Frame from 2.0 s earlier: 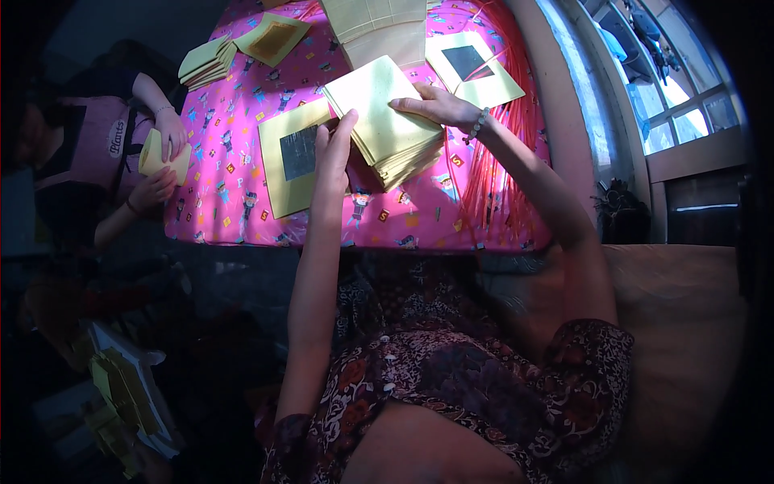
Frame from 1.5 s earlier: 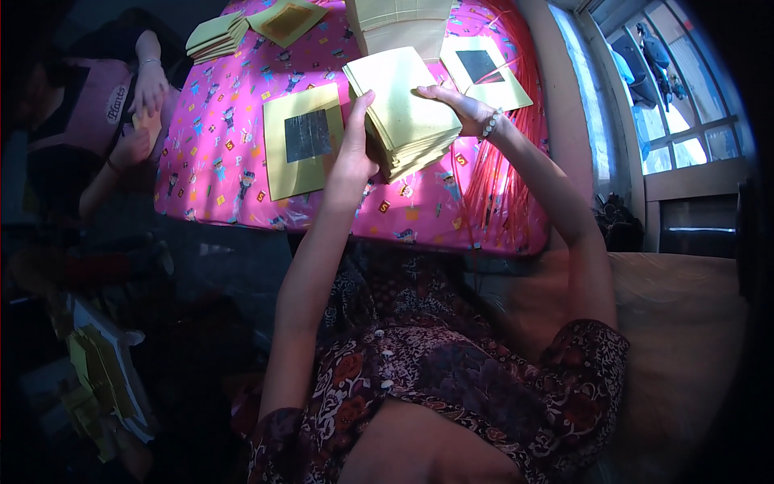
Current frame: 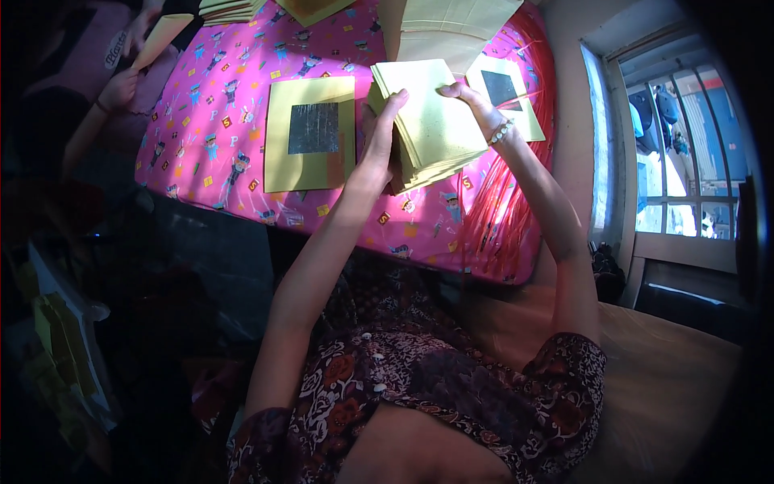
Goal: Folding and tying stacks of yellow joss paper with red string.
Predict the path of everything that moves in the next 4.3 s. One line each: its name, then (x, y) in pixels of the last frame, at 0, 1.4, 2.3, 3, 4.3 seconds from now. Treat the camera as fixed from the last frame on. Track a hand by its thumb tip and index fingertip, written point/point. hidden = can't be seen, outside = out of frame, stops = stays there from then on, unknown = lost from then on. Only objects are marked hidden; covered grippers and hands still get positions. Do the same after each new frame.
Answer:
thick stack of folded yellow joss paper: (429, 121) (401, 121) (395, 122) (388, 120) (420, 130)
red string: (518, 98) (518, 98) (518, 98) (518, 98) (532, 91)
left hand: (405, 94)/(395, 94) (368, 73)/(385, 91) (361, 83)/(375, 94) (355, 82)/(369, 91) outside
right hand: (445, 85)/(421, 96) (478, 163)/(433, 145) (474, 161)/(435, 136) (477, 162)/(457, 154) (551, 152)/(548, 153)

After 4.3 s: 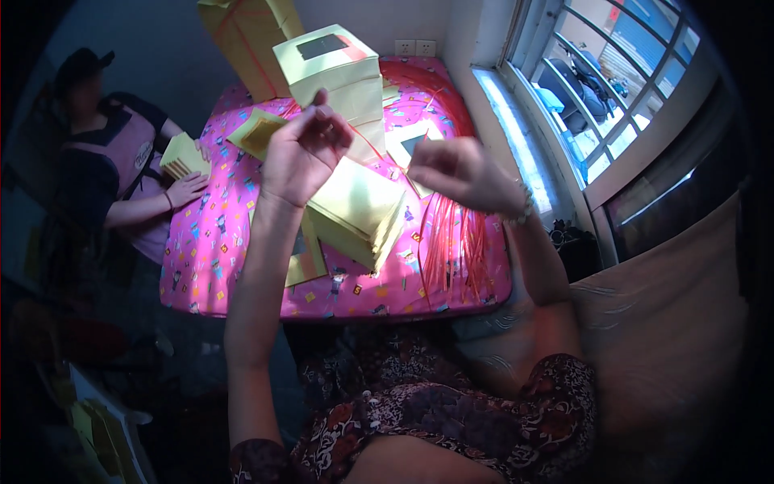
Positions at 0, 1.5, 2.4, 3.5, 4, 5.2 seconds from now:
thick stack of folded yellow joss paper: (358, 211) (358, 211) (359, 217) (355, 210) (350, 219) (367, 226)
red string: (373, 148) (351, 207) (355, 223) (400, 234) (314, 194) (376, 194)
left hand: (308, 106)/(327, 91) (322, 241)/(325, 236) (335, 256)/(341, 251) (317, 208)/(327, 197) (321, 202)/(335, 211) (361, 187)/(361, 188)
right hand: (416, 178)/(420, 179) (371, 180)/(373, 189) (373, 195)/(369, 200) (369, 166)/(361, 169) (372, 177)/(366, 184) (373, 175)/(354, 164)

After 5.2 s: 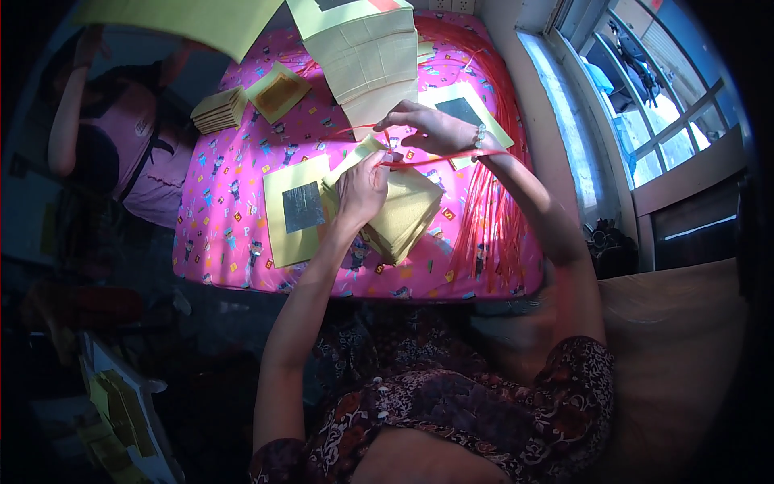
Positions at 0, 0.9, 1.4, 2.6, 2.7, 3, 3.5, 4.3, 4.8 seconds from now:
thick stack of folded yellow joss paper: (394, 203) (394, 205) (388, 204) (381, 198) (381, 198) (381, 198) (381, 198) (383, 200) (376, 207)
red string: (405, 162) (398, 172) (394, 176) (387, 180) (390, 181) (387, 182) (388, 189) (386, 190) (373, 203)
left hand: (388, 156)/(389, 156) (381, 157)/(388, 153) (372, 153)/(383, 158) (340, 129)/(348, 133) (339, 130)/(347, 134) (326, 132)/(341, 133) (336, 144)/(347, 148) (352, 170)/(360, 175) (349, 167)/(359, 171)
right hand: (403, 142)/(381, 129) (402, 164)/(409, 165) (423, 204)/(432, 206) (436, 232)/(435, 245) (438, 233)/(436, 247) (444, 238)/(442, 253) (448, 246)/(447, 260) (426, 236)/(419, 240) (422, 241)/(419, 240)

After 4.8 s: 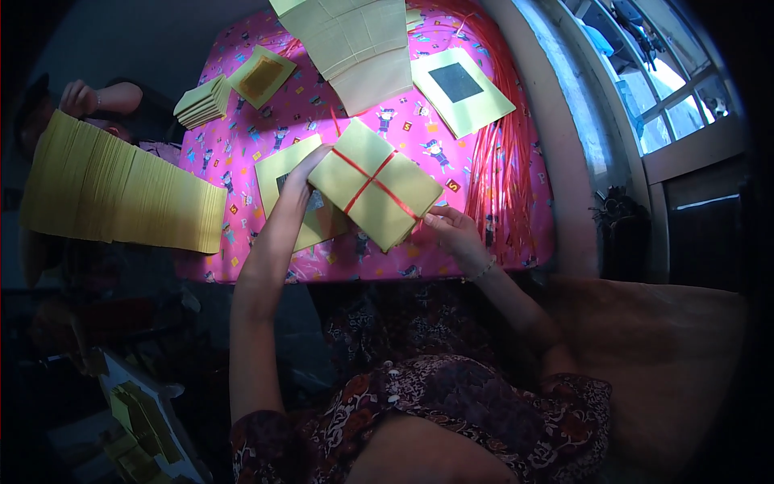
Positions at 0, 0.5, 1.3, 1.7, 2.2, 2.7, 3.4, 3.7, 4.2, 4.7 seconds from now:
thick stack of folded yellow joss paper: (375, 184) (360, 190) (398, 173) stops
red string: (371, 179) (359, 187) (394, 156) (395, 148) (414, 134) (433, 164) (418, 155) (418, 157) (411, 155) (414, 152)
left hand: (343, 145)/(354, 148) (311, 114)/(331, 113) (377, 137)/(370, 140) (436, 150)/(425, 151) (443, 141)/(447, 160) (437, 163)/(446, 155) (435, 158)/(434, 150) (433, 161)/(428, 155) (416, 154)/(407, 152) (426, 151)/(423, 151)
right hand: (426, 216)/(423, 214) (428, 209)/(441, 173) (477, 166)/(485, 155) (432, 138)/(445, 125) (461, 145)/(461, 110) (460, 150)/(457, 150) (457, 152)/(475, 154) (462, 160)/(487, 178) (464, 170)/(480, 191) (460, 169)/(469, 191)

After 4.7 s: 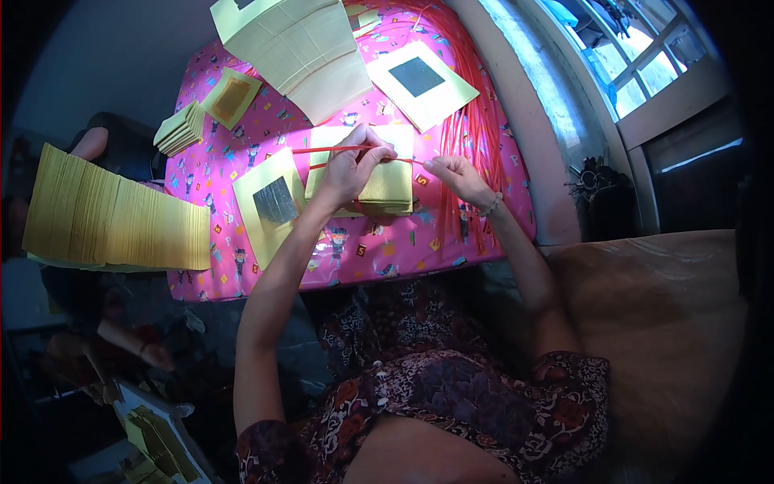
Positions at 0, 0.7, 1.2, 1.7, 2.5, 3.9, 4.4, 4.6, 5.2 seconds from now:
thick stack of folded yellow joss paper: (369, 173) (369, 173) (369, 173) (369, 173) (369, 173) (362, 168) (368, 170) (361, 169) (349, 160)
red string: (377, 152) (356, 190) (358, 186) (346, 160) (375, 162) (366, 152) (376, 145) (365, 166) (350, 153)
left hand: (387, 150)/(384, 150) (409, 155)/(408, 148) (409, 154)/(411, 151) (405, 159)/(410, 149) (400, 152)/(398, 142) (315, 146)/(327, 136) (295, 138)/(328, 153) (294, 141)/(324, 164) (309, 154)/(310, 149)
right hand: (427, 163)/(440, 183) (402, 129)/(419, 128) (416, 166)/(424, 163) (414, 151)/(406, 149) (414, 149)/(411, 148) (411, 135)/(402, 135) (420, 108)/(394, 147) (403, 121)/(391, 169) (388, 118)/(372, 129)

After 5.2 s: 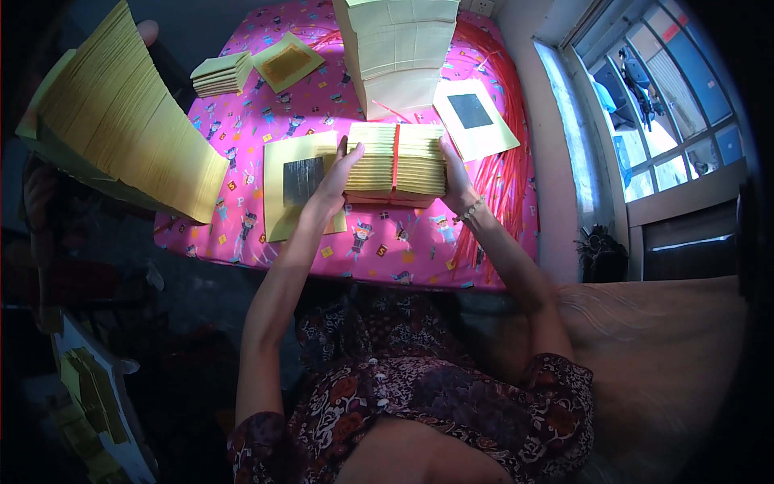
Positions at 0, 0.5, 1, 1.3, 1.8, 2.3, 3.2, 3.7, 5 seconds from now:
thick stack of folded yellow joss paper: (394, 163) (395, 164) (390, 166) (389, 166) (390, 166) (390, 164) (392, 162) (320, 133) (338, 122)
red string: (395, 157) (396, 161) (390, 165) (390, 163) (392, 161) (393, 160) (396, 156) (311, 116) (331, 120)
left hand: (362, 144)/(353, 140) (313, 128)/(328, 120) (329, 127)/(352, 122) (324, 139)/(337, 128) (357, 158)/(346, 140) (359, 157)/(348, 136) (343, 141)/(355, 141) (258, 143)/(285, 131) (278, 168)/(302, 138)
right hand: (441, 138)/(419, 143) (463, 129)/(445, 124) (444, 129)/(417, 134) (453, 133)/(440, 128) (427, 148)/(430, 133) (403, 141)/(417, 111) (438, 142)/(418, 145) (343, 174)/(365, 106) (351, 174)/(379, 79)

